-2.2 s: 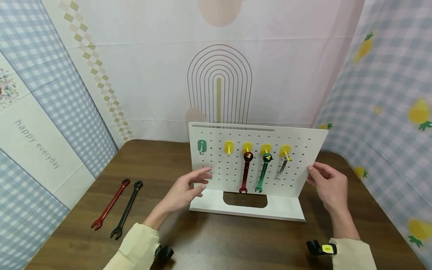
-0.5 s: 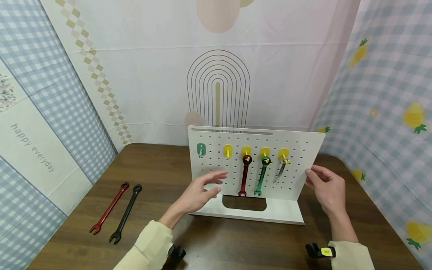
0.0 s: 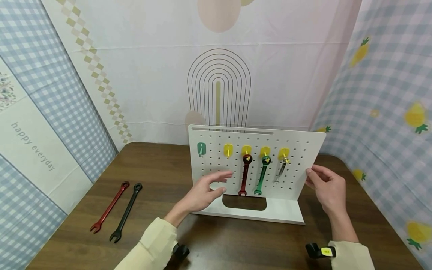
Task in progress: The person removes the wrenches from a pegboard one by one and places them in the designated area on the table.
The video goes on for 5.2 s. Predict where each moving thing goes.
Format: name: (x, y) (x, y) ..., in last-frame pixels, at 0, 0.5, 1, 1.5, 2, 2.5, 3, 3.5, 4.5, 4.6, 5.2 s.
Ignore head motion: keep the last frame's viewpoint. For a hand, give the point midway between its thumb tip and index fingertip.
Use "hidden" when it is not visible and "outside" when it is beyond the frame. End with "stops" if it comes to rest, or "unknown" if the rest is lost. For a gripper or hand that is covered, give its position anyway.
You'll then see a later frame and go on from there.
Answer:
red combination wrench: (245, 175) (245, 175) (245, 175) (245, 175) (245, 175) (243, 180) (241, 183) (241, 186) (240, 186) (239, 186) (230, 190)
left hand: (231, 181) (236, 182) (242, 181) (245, 179) (246, 180) (245, 184) (245, 186) (244, 187) (244, 187) (243, 188) (234, 193)

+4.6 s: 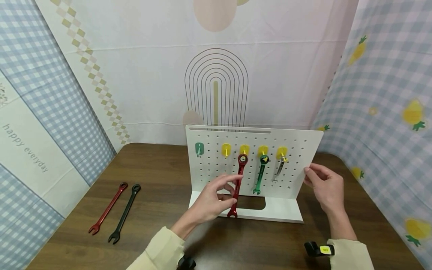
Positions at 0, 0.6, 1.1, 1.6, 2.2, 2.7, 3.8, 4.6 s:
red combination wrench: (238, 186) (228, 189) (218, 193) (208, 193) (195, 194) (190, 196) (176, 199) (166, 201)
left hand: (241, 188) (232, 192) (222, 194) (211, 194) (199, 195) (194, 196) (180, 198) (170, 199)

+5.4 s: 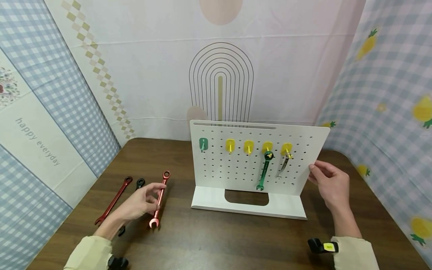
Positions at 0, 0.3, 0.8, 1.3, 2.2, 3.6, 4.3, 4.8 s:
red combination wrench: (160, 199) (157, 201) (154, 203) (150, 205) (147, 205) stops
left hand: (165, 197) (162, 199) (159, 201) (155, 202) (152, 203) (158, 188) (190, 179) (210, 182)

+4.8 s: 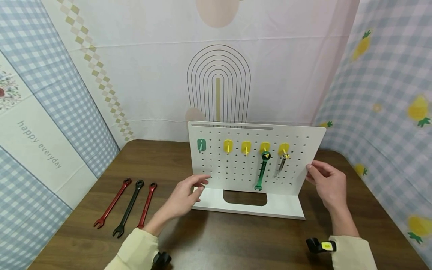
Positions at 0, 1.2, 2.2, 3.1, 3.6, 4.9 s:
green combination wrench: (263, 171) (263, 171) (263, 171) (261, 173) (261, 178) (260, 183)
left hand: (209, 182) (241, 181) (260, 181) (263, 180) (264, 183) (265, 186)

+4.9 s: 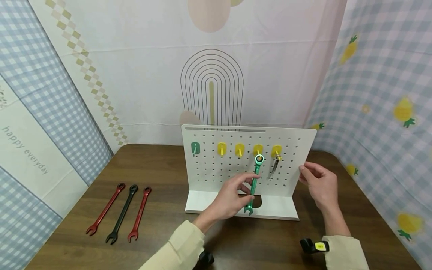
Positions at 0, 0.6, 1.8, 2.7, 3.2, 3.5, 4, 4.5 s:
green combination wrench: (254, 184) (255, 184) (251, 187) (241, 193) (237, 195) (231, 195) (224, 196) (218, 195)
left hand: (259, 188) (259, 188) (255, 191) (246, 196) (241, 197) (236, 197) (228, 197) (222, 197)

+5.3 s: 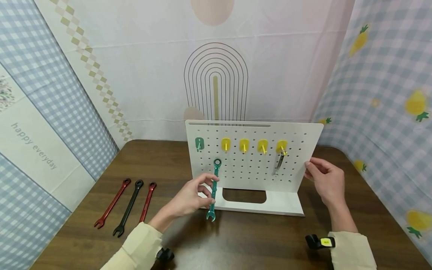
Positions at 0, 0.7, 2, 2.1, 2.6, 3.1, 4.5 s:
green combination wrench: (214, 189) (208, 188) (195, 191) (193, 191) (189, 191) (184, 191) (171, 197)
left hand: (218, 192) (212, 191) (198, 192) (197, 192) (193, 192) (188, 193) (176, 198)

